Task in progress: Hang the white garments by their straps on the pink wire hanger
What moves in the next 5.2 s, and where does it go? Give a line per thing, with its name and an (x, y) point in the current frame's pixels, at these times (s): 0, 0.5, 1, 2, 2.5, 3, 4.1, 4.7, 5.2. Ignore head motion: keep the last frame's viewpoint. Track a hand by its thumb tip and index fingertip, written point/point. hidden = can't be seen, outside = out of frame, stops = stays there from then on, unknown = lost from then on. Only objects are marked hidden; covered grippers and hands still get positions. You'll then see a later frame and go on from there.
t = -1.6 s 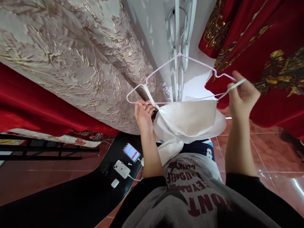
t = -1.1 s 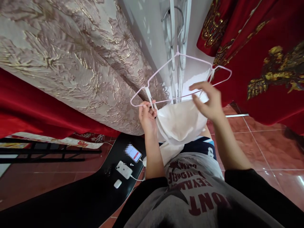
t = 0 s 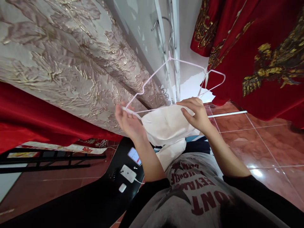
white strappy garment: (170, 125) (179, 127) (181, 125) (185, 129) (170, 129) (177, 128) (176, 127) (178, 122) (175, 126)
left hand: (125, 109)/(121, 105) (143, 106)/(145, 109) (147, 106)/(149, 109) (152, 106)/(152, 109) (133, 110)/(117, 112) (137, 93)/(135, 94) (135, 103)/(140, 108) (145, 107)/(150, 106) (121, 97)/(128, 95)
right hand: (181, 110)/(174, 105) (199, 92)/(200, 87) (226, 69)/(227, 58) (203, 99)/(195, 93) (188, 104)/(182, 104) (187, 110)/(182, 104) (202, 88)/(212, 86) (178, 107)/(172, 99) (181, 110)/(174, 106)

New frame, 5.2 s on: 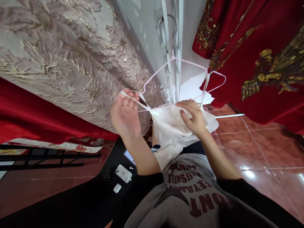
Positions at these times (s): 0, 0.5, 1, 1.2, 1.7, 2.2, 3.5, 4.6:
white strappy garment: (175, 127) (174, 127) (176, 127) (180, 123) (185, 126) (174, 127) (177, 128) (178, 125)
left hand: (120, 95)/(128, 93) (145, 105)/(149, 109) (141, 101)/(147, 109) (142, 101)/(147, 110) (145, 102)/(148, 110) (141, 111)/(140, 109) (137, 103)/(145, 108) (140, 102)/(147, 109)
right hand: (181, 110)/(175, 106) (182, 109)/(176, 104) (207, 85)/(203, 79) (233, 67)/(245, 54) (254, 96)/(268, 81) (185, 104)/(180, 103) (211, 97)/(211, 92) (210, 88)/(204, 93)

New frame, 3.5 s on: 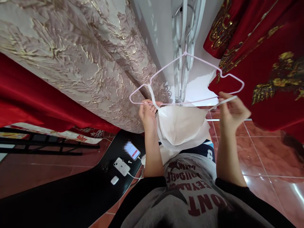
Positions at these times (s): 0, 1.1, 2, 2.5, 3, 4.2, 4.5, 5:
pink wire hanger: (185, 79) (185, 77) (181, 79) (179, 79) (182, 78) stops
white strappy garment: (181, 127) (182, 124) (171, 124) (182, 126) (186, 125) (172, 127) (174, 126) (178, 126)
left hand: (144, 98)/(150, 104) (147, 98)/(152, 105) (141, 101)/(140, 96) (152, 98)/(157, 103) (153, 97)/(158, 103) (126, 109)/(123, 106) (138, 100)/(130, 90) (140, 94)/(135, 93)
right hand: (219, 99)/(220, 94) (221, 90)/(213, 94) (188, 112)/(184, 113) (201, 99)/(202, 95) (244, 67)/(249, 55) (195, 107)/(192, 106) (195, 108)/(195, 108) (192, 109)/(192, 108)

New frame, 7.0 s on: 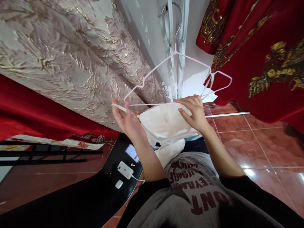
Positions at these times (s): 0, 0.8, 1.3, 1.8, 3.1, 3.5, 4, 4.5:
white strappy garment: (167, 125) (179, 125) (194, 122) (176, 125) (180, 125) (189, 120) (177, 123) (176, 126)
left hand: (130, 108)/(116, 99) (147, 101)/(153, 102) (148, 101)/(153, 103) (140, 113)/(143, 108) (146, 105)/(149, 108) (140, 104)/(144, 108) (146, 103)/(150, 106) (123, 100)/(135, 96)
right hand: (179, 109)/(173, 103) (208, 89)/(200, 88) (262, 85)/(276, 75) (194, 101)/(185, 103) (196, 101)/(192, 96) (234, 71)/(233, 68) (183, 105)/(179, 102) (182, 103)/(177, 102)

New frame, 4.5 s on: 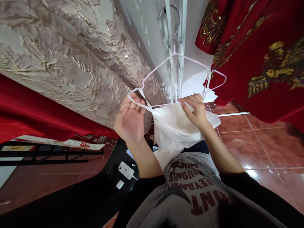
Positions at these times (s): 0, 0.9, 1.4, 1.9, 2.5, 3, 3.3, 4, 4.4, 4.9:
white strappy garment: (176, 127) (182, 125) (183, 123) (187, 120) (174, 124) (173, 128) (175, 129) (181, 121) (179, 125) (177, 123)
left hand: (123, 101)/(134, 97) (151, 101)/(156, 105) (154, 101)/(158, 108) (153, 103)/(156, 108) (146, 109)/(144, 105) (135, 97)/(135, 89) (136, 91)/(140, 96) (130, 100)/(133, 96) (132, 100)/(135, 97) (138, 104)/(140, 99)
right hand: (181, 104)/(176, 103) (202, 97)/(200, 95) (238, 69)/(245, 57) (223, 78)/(242, 56) (186, 102)/(182, 102) (187, 109)/(186, 107) (185, 109)/(185, 106) (221, 93)/(238, 77) (209, 77)/(211, 85) (182, 106)/(178, 103)

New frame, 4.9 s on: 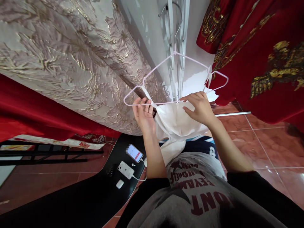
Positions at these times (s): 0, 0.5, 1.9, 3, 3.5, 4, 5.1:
left hand: (139, 103)/(141, 98) (159, 111)/(160, 112) (148, 101)/(151, 105) (128, 115)/(127, 112) (138, 82)/(146, 90) (148, 102)/(152, 104) (151, 102)/(157, 104)
right hand: (183, 106)/(179, 102) (186, 102)/(183, 101) (207, 89)/(200, 90) (188, 101)/(183, 101) (191, 103)/(186, 102) (197, 101)/(192, 99) (207, 97)/(211, 83)

